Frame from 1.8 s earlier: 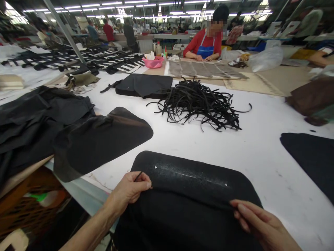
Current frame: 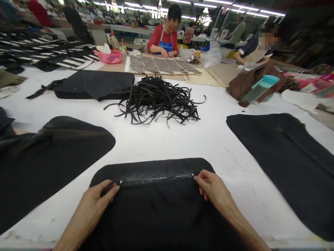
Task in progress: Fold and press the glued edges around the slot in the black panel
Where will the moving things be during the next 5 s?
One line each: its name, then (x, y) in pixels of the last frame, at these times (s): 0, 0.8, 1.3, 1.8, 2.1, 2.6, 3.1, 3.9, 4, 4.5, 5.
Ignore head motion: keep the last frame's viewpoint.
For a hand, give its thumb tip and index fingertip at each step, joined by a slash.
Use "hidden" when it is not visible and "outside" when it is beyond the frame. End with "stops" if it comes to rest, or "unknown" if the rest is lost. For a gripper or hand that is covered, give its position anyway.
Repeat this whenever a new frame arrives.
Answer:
left hand: (122, 185)/(113, 196) (117, 187)/(110, 199) (114, 186)/(111, 197) (115, 186)/(113, 193) (113, 188)/(114, 188) (104, 203)/(117, 188) (95, 212)/(117, 192) (147, 209)/(169, 194) (149, 208)/(168, 194) (113, 212)/(139, 192) (132, 220)/(151, 192)
right hand: (195, 177)/(199, 185) (194, 177)/(200, 189) (194, 177)/(199, 190) (194, 177)/(200, 188) (194, 176)/(200, 187) (196, 176)/(197, 184) (196, 177)/(200, 184) (179, 194)/(168, 185) (176, 194)/(167, 183) (205, 191)/(193, 182) (153, 228)/(149, 223)

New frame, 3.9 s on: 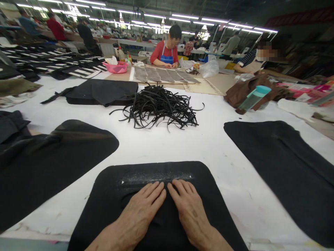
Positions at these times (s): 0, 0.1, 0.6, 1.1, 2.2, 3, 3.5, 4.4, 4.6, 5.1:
thin black strip: hidden hidden hidden (134, 184) (157, 177) (154, 176) (156, 175) (161, 174) stops
left hand: (148, 206)/(169, 193) (150, 206)/(168, 193) (117, 208)/(141, 190) (135, 215)/(152, 190) (121, 178)/(120, 181) (119, 178)/(119, 182) (119, 176)/(120, 177) (112, 193)/(132, 180) (112, 193)/(133, 179) (115, 192)/(138, 177)
right hand: (178, 194)/(168, 185) (175, 194)/(167, 183) (203, 192)/(192, 183) (154, 219)/(150, 216) (190, 171)/(195, 181) (188, 171)/(194, 181) (188, 170)/(193, 179) (191, 171)/(194, 179) (190, 171)/(194, 179) (191, 172)/(195, 175)

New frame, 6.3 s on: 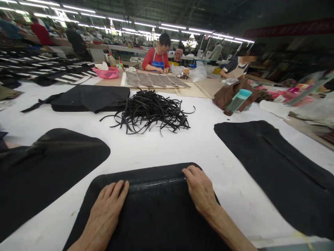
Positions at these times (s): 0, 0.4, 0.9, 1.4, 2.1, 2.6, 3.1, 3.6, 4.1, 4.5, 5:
black fabric panel with slot: (156, 212) (156, 212) (156, 212) (156, 212) (156, 212) (156, 212) (160, 209) (160, 218) (157, 213) (158, 211) (156, 216)
left hand: (107, 202)/(129, 184) (97, 201)/(116, 182) (131, 198)/(145, 181) (143, 202)/(155, 189) (145, 199)/(161, 186) (130, 216)/(145, 203) (157, 233)/(160, 207) (151, 222)/(161, 203) (166, 189)/(171, 188) (165, 192)/(172, 192) (125, 195)/(134, 193)
right hand: (189, 176)/(184, 175) (193, 184)/(181, 179) (165, 189)/(155, 180) (172, 191)/(163, 187) (186, 193)/(175, 183) (202, 187)/(195, 186) (163, 171)/(161, 169) (167, 164)/(165, 166) (167, 163)/(170, 165) (195, 166)/(189, 164) (179, 187)/(175, 192)

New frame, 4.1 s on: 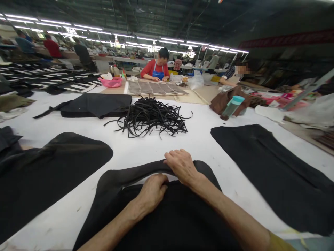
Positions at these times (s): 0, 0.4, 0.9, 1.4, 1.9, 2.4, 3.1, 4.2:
black fabric panel with slot: (156, 211) (157, 206) (153, 213) (151, 215) (151, 216) (152, 217) (153, 218) (156, 215)
left hand: (164, 187)/(168, 186) (163, 190)/(169, 190) (126, 192)/(134, 190) (127, 194)/(136, 189) (132, 191)/(136, 196) (130, 201)/(137, 198) (130, 206)/(140, 196) (128, 206)/(140, 197)
right hand: (165, 162)/(167, 164) (189, 164)/(184, 163) (176, 185)/(173, 190) (159, 189)/(155, 194) (156, 190)/(149, 191) (155, 196)/(150, 194) (166, 200)/(161, 195) (194, 193)/(183, 189)

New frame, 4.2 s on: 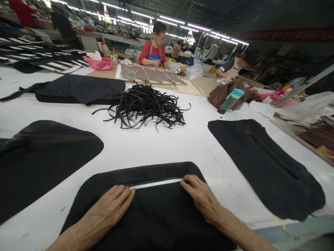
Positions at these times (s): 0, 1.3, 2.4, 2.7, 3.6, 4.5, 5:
black fabric panel with slot: (151, 211) (148, 213) (147, 215) (149, 214) (144, 207) stops
left hand: (121, 202)/(135, 193) (112, 204)/(119, 198) (97, 213)/(119, 195) (95, 213)/(119, 195) (101, 187)/(112, 187) (111, 184)/(115, 186) (112, 183)/(116, 184)
right hand: (191, 188)/(180, 184) (146, 202)/(134, 193) (148, 203)/(139, 189) (181, 196)/(169, 186) (126, 185)/(122, 189) (135, 182)/(132, 182) (163, 176)/(159, 179)

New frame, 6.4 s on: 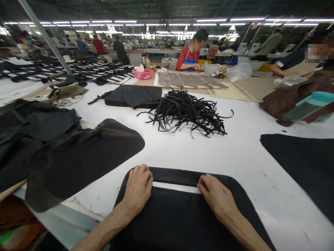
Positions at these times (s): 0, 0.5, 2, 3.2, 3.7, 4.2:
left hand: (150, 176)/(152, 182) (149, 178)/(151, 178) (150, 192)/(163, 182) (172, 195)/(184, 186) (172, 195)/(183, 185) (178, 197)/(189, 186)
right hand: (201, 183)/(202, 189) (204, 185)/(204, 190) (206, 187)/(204, 191) (212, 187)/(210, 186) (217, 188)/(217, 191) (219, 187)/(216, 190)

